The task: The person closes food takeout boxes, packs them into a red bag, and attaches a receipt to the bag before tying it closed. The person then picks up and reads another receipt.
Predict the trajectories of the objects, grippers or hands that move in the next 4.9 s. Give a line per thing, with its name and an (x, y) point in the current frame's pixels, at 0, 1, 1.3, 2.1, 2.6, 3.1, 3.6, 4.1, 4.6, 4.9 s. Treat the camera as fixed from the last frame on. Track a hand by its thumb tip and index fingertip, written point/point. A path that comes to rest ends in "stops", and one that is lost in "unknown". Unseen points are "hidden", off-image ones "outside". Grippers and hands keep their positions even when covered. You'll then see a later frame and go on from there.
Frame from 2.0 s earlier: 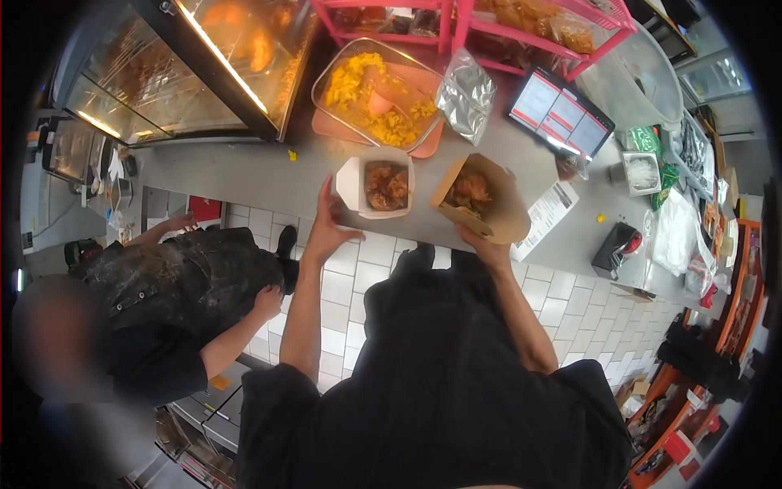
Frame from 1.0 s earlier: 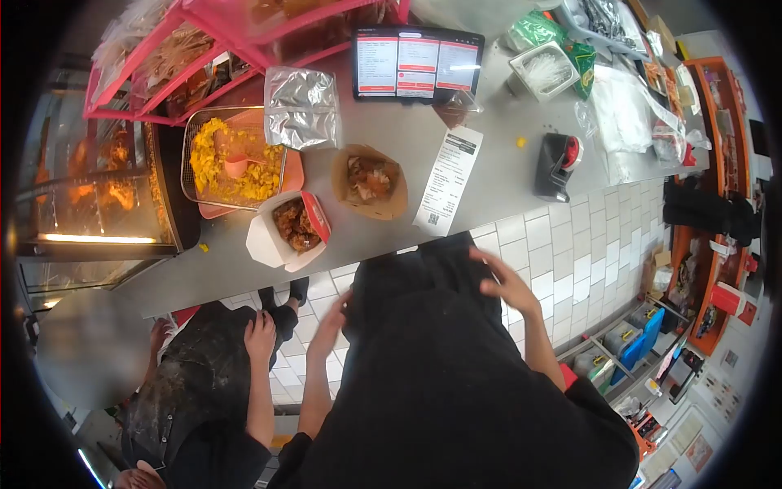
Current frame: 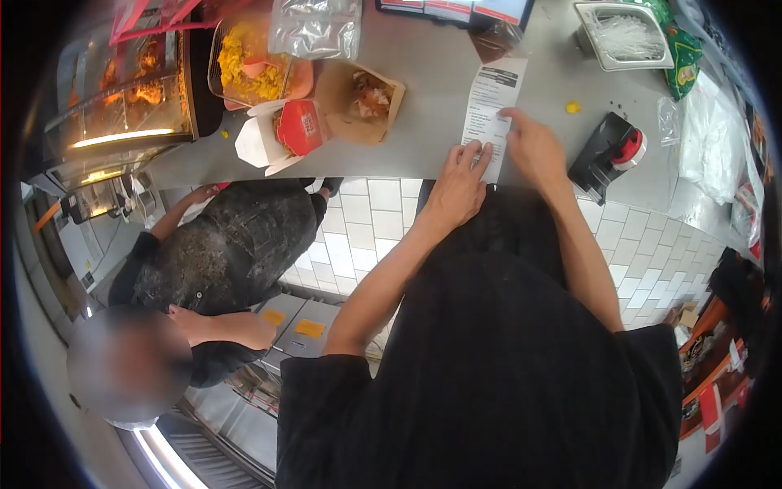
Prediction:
brown kraft takeout box: (360, 101) (360, 101) (360, 101) (397, 126) (393, 117) (393, 139) stops
left hand: (481, 184)/(488, 147) (466, 188)/(473, 167) (448, 206)/(455, 187) (387, 140)/(378, 125) (373, 143)/(369, 134) (368, 127)/(370, 116) (373, 146)/(370, 133) (369, 154)/(366, 147) (374, 152)/(370, 149) (366, 148)/(367, 144)
right hand: (513, 132)/(503, 115) (500, 136)/(493, 121) (395, 113)/(414, 93) (427, 138)/(418, 121) (410, 122)/(418, 90) (399, 160)/(378, 130) (393, 156)/(405, 142) (386, 154)/(394, 145) (385, 151)/(397, 141) (389, 146)/(398, 143)

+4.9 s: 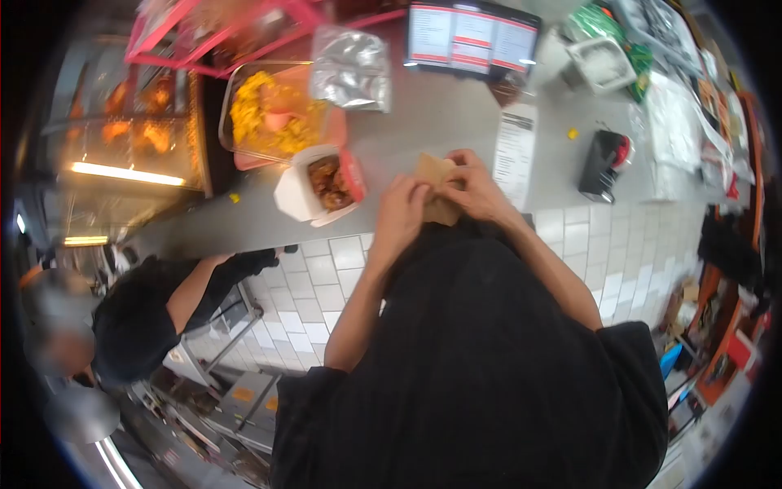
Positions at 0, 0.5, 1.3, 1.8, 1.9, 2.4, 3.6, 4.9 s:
brown kraft takeout box: (437, 186) (438, 186) (434, 178) (439, 166) stops
red and white takeout box: (324, 185) (324, 185) (324, 185) (323, 182) (322, 185) (355, 204) (371, 216) (377, 212)
left hand: (426, 190)/(425, 186) (426, 190)/(422, 186) (420, 172)/(414, 166) (274, 227)/(271, 213) (281, 223)/(276, 204) (335, 212)/(312, 193) (368, 243)/(342, 199) (378, 232)/(348, 201)
right hand: (441, 189)/(446, 185) (440, 189)/(443, 182) (450, 147)/(455, 143) (336, 173)/(328, 140) (328, 177)/(316, 146) (354, 201)/(342, 188) (360, 221)/(358, 205) (359, 210)/(361, 201)

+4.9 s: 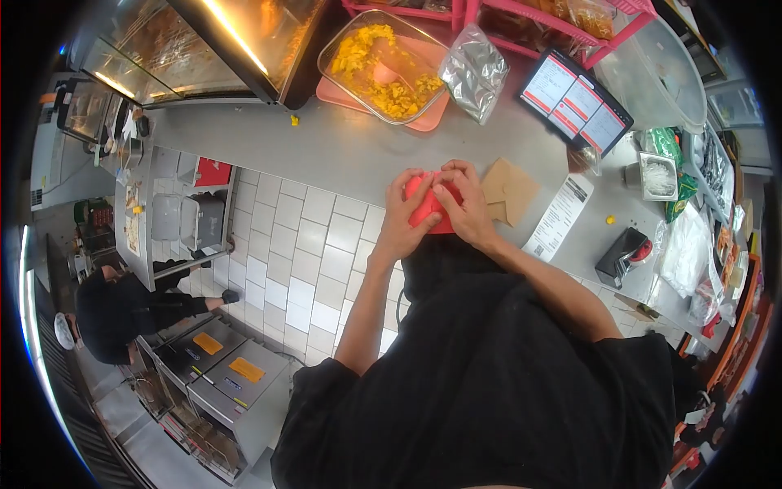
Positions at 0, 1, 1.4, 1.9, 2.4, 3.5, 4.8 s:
brown kraft takeout box: (508, 191) (508, 191) (508, 191) (508, 191) (508, 191) (503, 172) (505, 170)
red and white takeout box: (431, 203) (430, 180) (403, 170) stops
left hand: (442, 218)/(431, 178) (393, 157)/(387, 134) (569, 261)/(567, 260) (622, 274)/(604, 286) (600, 274)/(595, 272) (484, 157)/(484, 155) (515, 179)/(513, 167)
right hand: (438, 190)/(443, 183) (458, 193)/(463, 169) (640, 283)/(636, 282) (622, 300)/(613, 299) (586, 301)/(581, 302) (523, 181)/(528, 171) (626, 257)/(628, 263)

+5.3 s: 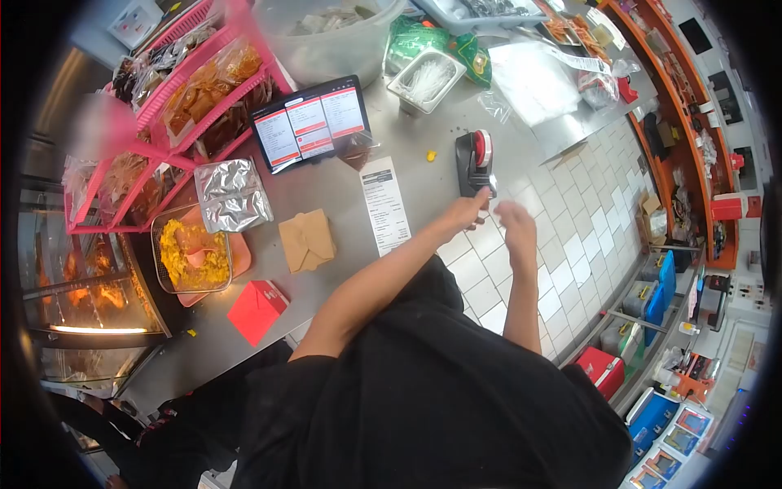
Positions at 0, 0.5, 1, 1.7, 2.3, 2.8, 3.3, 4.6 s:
red and white takeout box: (257, 311) (257, 311) (257, 308) (271, 317) (271, 312) (268, 312) (282, 316) (407, 240)
left hand: (484, 195)/(487, 211) (447, 205)/(443, 204) (233, 333)/(230, 326) (235, 342)/(235, 337) (249, 321)/(240, 318) (248, 322)/(249, 320) (295, 343)/(307, 334) (487, 226)/(484, 222)
right hand: (502, 206)/(497, 207) (462, 222)/(462, 226) (252, 316)/(238, 305) (252, 323)/(242, 303) (273, 317)/(266, 292) (283, 310)/(277, 286) (355, 268)/(344, 256) (555, 65)/(553, 68)

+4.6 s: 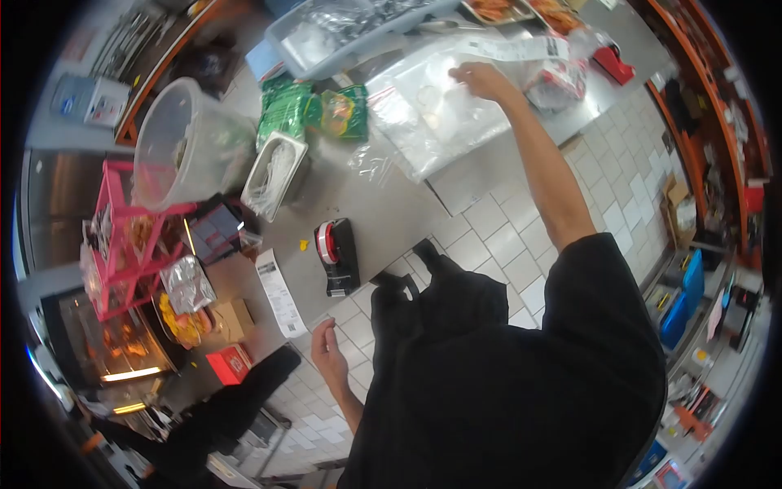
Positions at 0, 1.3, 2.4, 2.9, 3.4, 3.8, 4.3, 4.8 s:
red tote bag: hidden (482, 167) (480, 165) (482, 163) (480, 165) (493, 165) (538, 224) (518, 267)
left hand: (330, 329)/(333, 322) (460, 208)/(461, 213) (453, 173)/(454, 176) (461, 184)/(468, 186) (456, 188)/(457, 189) (453, 182)/(453, 181) (456, 190)/(450, 192) (525, 261)/(524, 254)
right hand: (455, 75)/(460, 76) (482, 175)/(481, 173) (484, 172)/(487, 171) (479, 171)/(479, 169) (479, 170)/(482, 170) (503, 171)/(503, 171) (551, 252)/(552, 254) (513, 275)/(514, 268)

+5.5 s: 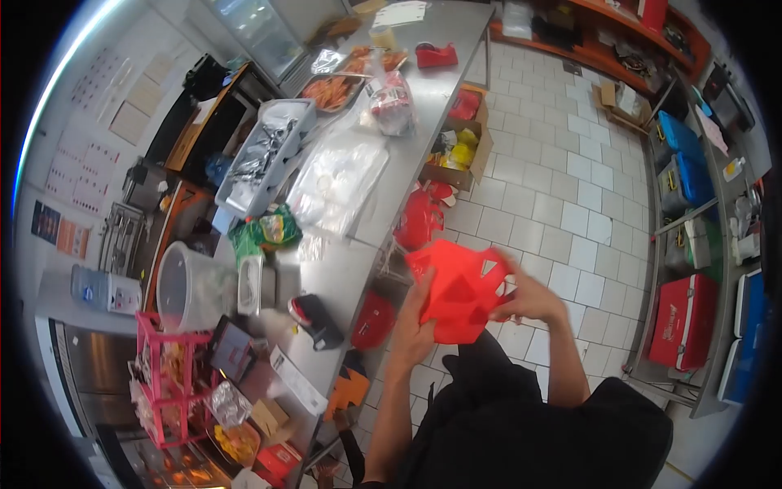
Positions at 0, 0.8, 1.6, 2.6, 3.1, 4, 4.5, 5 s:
red tote bag: (458, 289) (510, 375) (539, 348) outside outside outside outside (263, 481)
left hand: (438, 310)/(431, 266) (521, 376)/(510, 364) (477, 455)/(469, 435) outside outside outside outside outside
right hand: (494, 309)/(487, 278) (537, 385)/(532, 382) (558, 300)/(548, 290) outside (270, 479)/(253, 476) (209, 468)/(211, 472) (237, 475)/(221, 472) (262, 467)/(259, 465)

